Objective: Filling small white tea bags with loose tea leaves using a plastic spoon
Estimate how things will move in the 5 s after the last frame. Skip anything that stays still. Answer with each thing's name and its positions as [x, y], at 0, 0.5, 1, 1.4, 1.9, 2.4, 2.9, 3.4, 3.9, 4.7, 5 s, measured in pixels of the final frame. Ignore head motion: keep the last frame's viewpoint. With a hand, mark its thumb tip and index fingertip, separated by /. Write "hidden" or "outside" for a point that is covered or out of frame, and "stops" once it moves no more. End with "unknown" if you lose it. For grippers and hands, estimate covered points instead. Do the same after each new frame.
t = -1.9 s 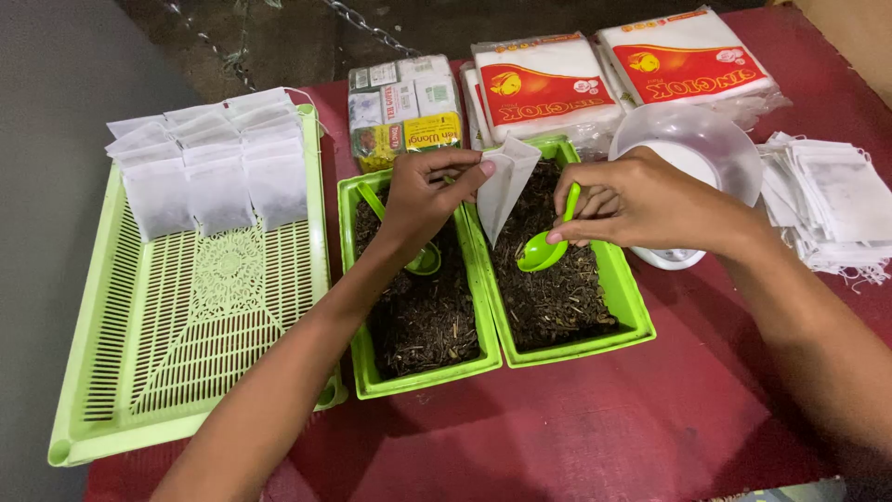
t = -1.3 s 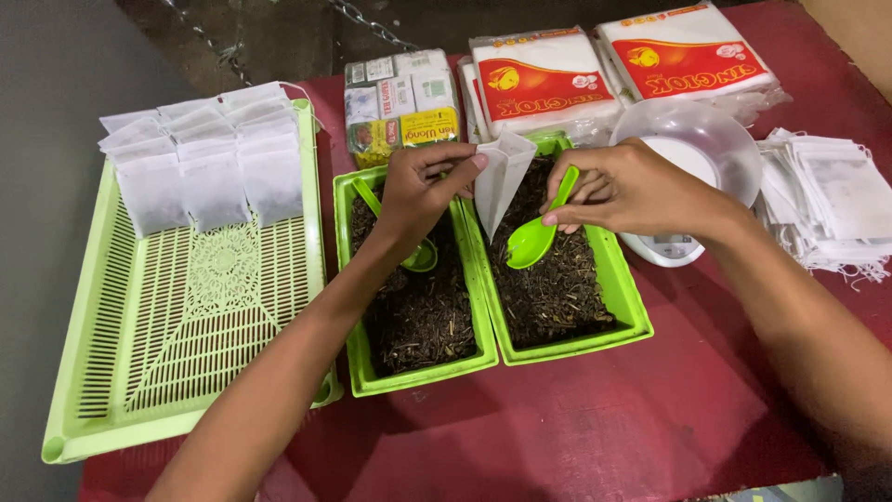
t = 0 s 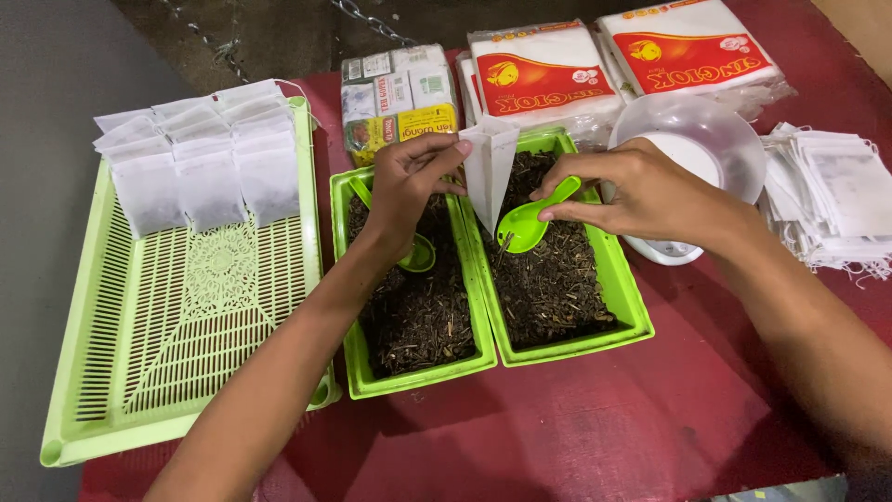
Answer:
white drawstring tea bag: [489, 170] [491, 174] [493, 176] [495, 177] [494, 176] [506, 178] [511, 190] [512, 193] [514, 193] [511, 189] [487, 171]
green plastic spoon: [534, 218] [533, 225] [530, 235] [530, 239] [532, 239] [579, 170] [595, 117] [589, 121] [589, 119] [580, 127] [602, 116]
left hand: [468, 150]/[474, 146] [470, 153]/[475, 149] [472, 147]/[479, 147] [473, 148]/[480, 149] [474, 150]/[479, 151] [491, 171]/[493, 163] [492, 176]/[497, 165] [493, 176]/[497, 164] [492, 176]/[498, 163] [490, 172]/[493, 160] [466, 150]/[470, 141]
right hand: [547, 225]/[542, 200] [545, 233]/[534, 210] [540, 230]/[536, 220] [538, 233]/[529, 220] [545, 230]/[533, 209] [604, 160]/[609, 129] [604, 109]/[637, 86] [599, 120]/[628, 97] [598, 124]/[633, 100] [592, 140]/[593, 139] [606, 117]/[630, 94]

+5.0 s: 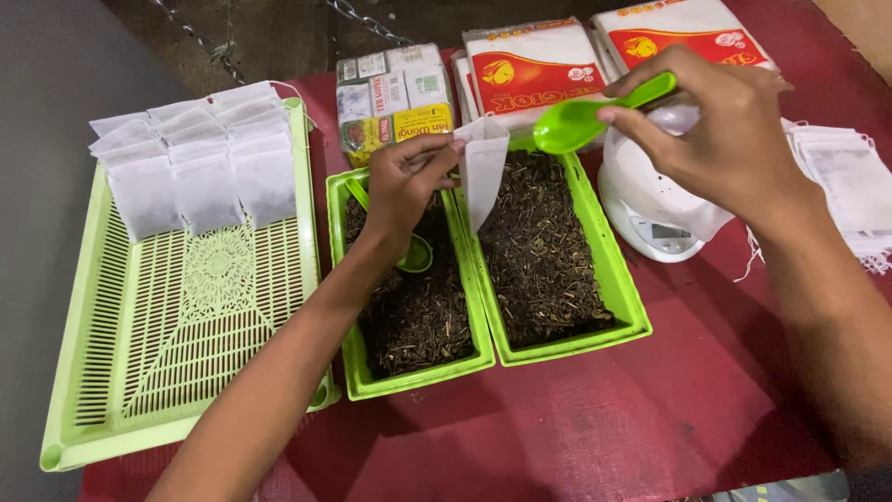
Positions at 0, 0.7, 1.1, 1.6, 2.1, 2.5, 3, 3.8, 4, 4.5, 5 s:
white drawstring tea bag: [482, 170] [486, 170] [487, 173] [488, 174] [488, 174] [489, 174] [490, 175] [490, 178] [494, 177] [499, 191] [500, 198]
green plastic spoon: [596, 114] [579, 174] [578, 172] [579, 153] [577, 159] [570, 162] [557, 153] [580, 116] [592, 104] [584, 125] [563, 153]
left hand: [462, 150]/[465, 140] [465, 153]/[468, 143] [467, 154]/[471, 146] [470, 154]/[472, 146] [469, 155]/[472, 147] [471, 157]/[474, 148] [471, 148]/[469, 146] [467, 157]/[473, 147] [473, 160]/[478, 152] [482, 168]/[487, 159] [490, 170]/[492, 161]
right hand: [600, 115]/[624, 91] [582, 174]/[590, 159] [580, 168]/[591, 156] [586, 153]/[596, 138] [586, 161]/[590, 146] [576, 162]/[581, 147] [568, 157]/[568, 141] [596, 101]/[608, 94] [613, 87]/[631, 80] [597, 119]/[612, 99] [570, 170]/[571, 146]

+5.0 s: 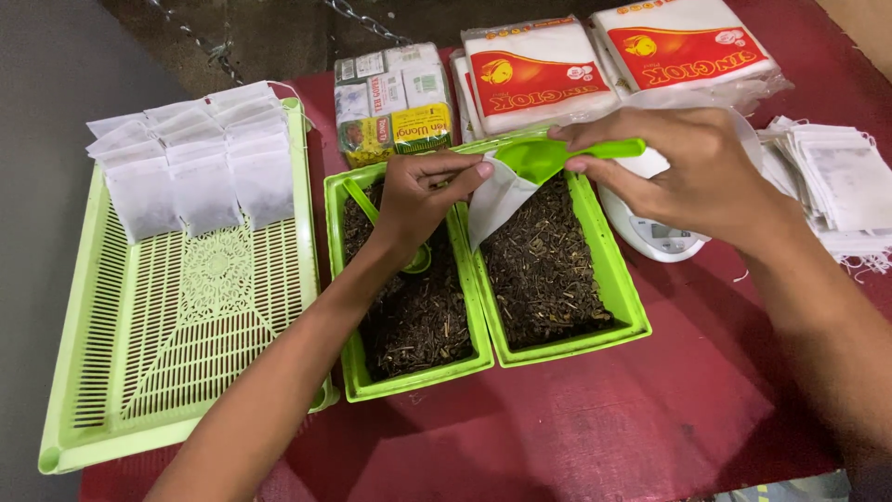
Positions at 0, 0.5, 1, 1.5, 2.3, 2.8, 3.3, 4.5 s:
white drawstring tea bag: [498, 198] [495, 197] [495, 188] [490, 175] [495, 177] [496, 177] [495, 175] [497, 185]
green plastic spoon: [560, 153] [546, 171] [548, 147] [582, 181] [570, 239] [554, 228] [536, 226] [547, 133]
left hand: [488, 171]/[490, 161] [489, 173]/[489, 158] [486, 165]/[483, 152] [474, 157]/[474, 150] stops
right hand: [567, 170]/[569, 146] [567, 192]/[542, 180] [565, 168]/[564, 146] [597, 179]/[596, 165] [576, 231]/[583, 225] [566, 225]/[566, 213] [553, 221]/[551, 214] [574, 162]/[567, 152]

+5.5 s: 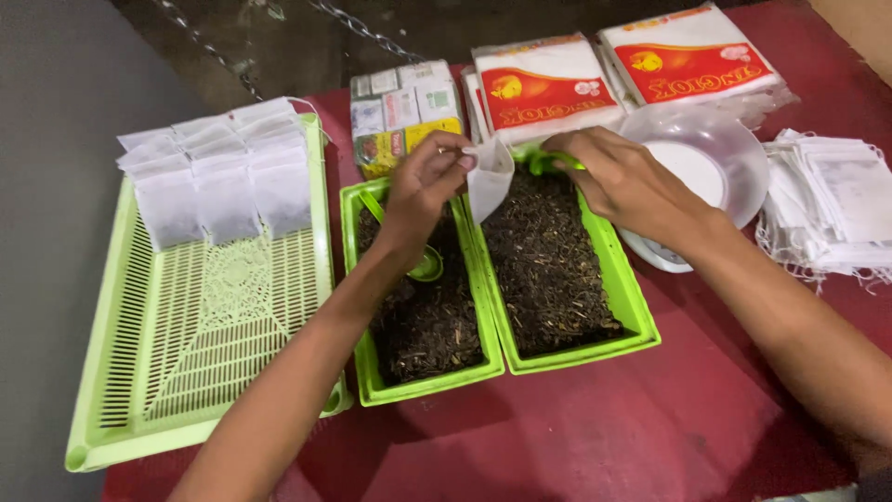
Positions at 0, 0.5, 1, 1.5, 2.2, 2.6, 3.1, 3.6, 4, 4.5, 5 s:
white drawstring tea bag: [488, 177] [499, 182] [508, 192] [526, 143] [505, 145] [511, 145] [512, 149] [521, 153] [520, 146] [528, 151] [541, 166]
green plastic spoon: [551, 160] [543, 188] [547, 197] stops
left hand: [472, 158]/[476, 146] [482, 165]/[489, 150] [486, 171]/[492, 157] [512, 191]/[512, 175] [514, 198]/[512, 195] [517, 201]/[513, 201] [516, 198]/[509, 204] [519, 204]/[516, 195] [513, 198]/[508, 173] [507, 189]/[502, 173] [522, 209]/[515, 178]
right hand: [564, 165]/[546, 153] [547, 190]/[530, 157] [541, 201]/[522, 156] [543, 185]/[526, 152] [534, 201]/[520, 175] [537, 193]/[519, 165] [538, 192]/[517, 166] [540, 191]/[520, 171] [537, 196]/[520, 174] [537, 189]/[518, 164] [526, 194]/[523, 194]

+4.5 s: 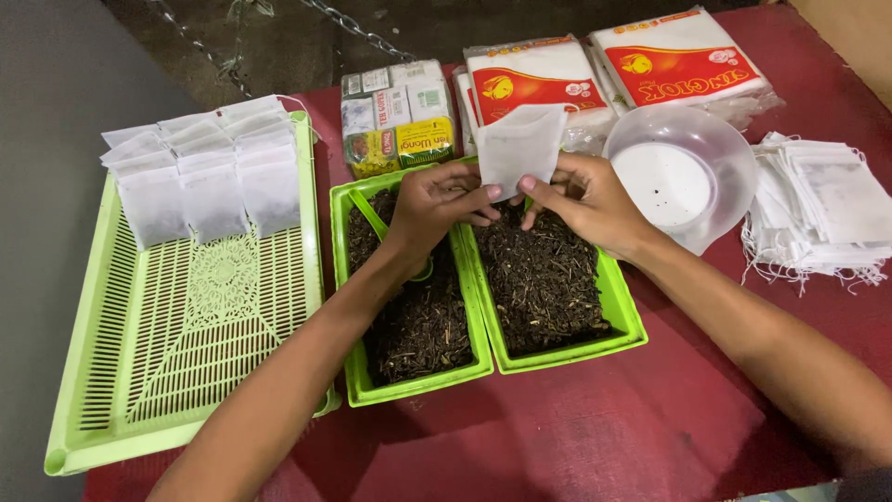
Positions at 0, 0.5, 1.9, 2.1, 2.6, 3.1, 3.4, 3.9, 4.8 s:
white drawstring tea bag: [520, 151] [533, 166] [506, 153] [513, 155] [510, 170] [522, 187] [515, 179] [512, 164] [517, 170]
left hand: [498, 189]/[494, 173] [514, 209]/[506, 178] [503, 194]/[505, 192] [505, 192]/[504, 178] [499, 190]/[497, 170] [509, 212]/[495, 209] [507, 198]/[503, 192] [496, 184]/[493, 179] [496, 187]/[494, 179]
right hand: [529, 189]/[509, 164] [517, 195]/[515, 194] [523, 200]/[508, 181] [522, 197]/[509, 182] [525, 193]/[506, 175] [526, 210]/[511, 187] [516, 221]/[499, 191] [523, 212]/[512, 191] [526, 201]/[511, 172]

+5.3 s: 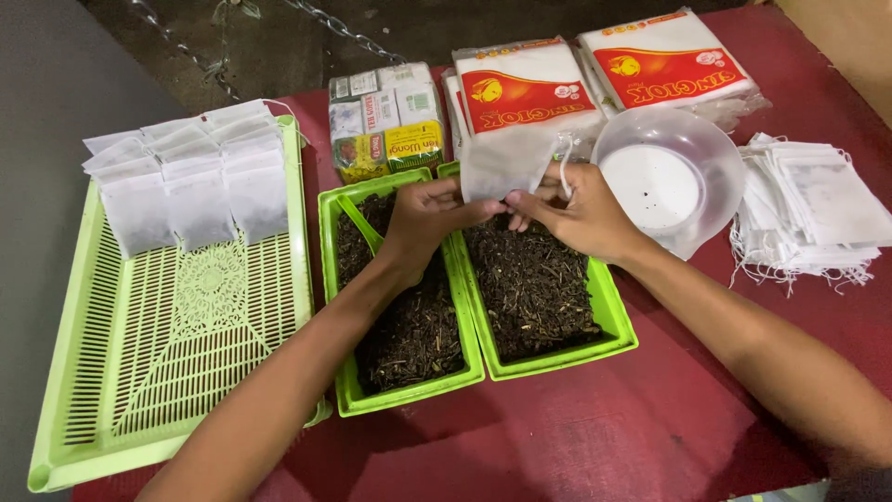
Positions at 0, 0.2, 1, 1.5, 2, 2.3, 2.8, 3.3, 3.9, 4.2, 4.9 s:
white drawstring tea bag: [507, 163] [503, 151] [516, 170] [502, 152] [515, 166] [499, 155] [498, 149] [508, 149] [508, 170] [515, 179] [525, 186]
left hand: [496, 206]/[487, 179] [495, 200]/[495, 191] [496, 203]/[490, 187] [501, 206]/[502, 198] [499, 202]/[483, 205] [504, 206]/[495, 202] [492, 195]/[484, 185] [485, 185]/[482, 185] [482, 188]/[477, 179] [483, 190]/[473, 186] [507, 211]/[500, 178]
right hand: [520, 205]/[507, 189] [523, 198]/[504, 179] [514, 212]/[500, 180] [522, 196]/[501, 181] [517, 218]/[500, 196] [513, 203]/[496, 187] [517, 200]/[499, 181] [538, 184]/[521, 213] [547, 173]/[507, 188] [529, 212]/[509, 207] [514, 213]/[517, 200]

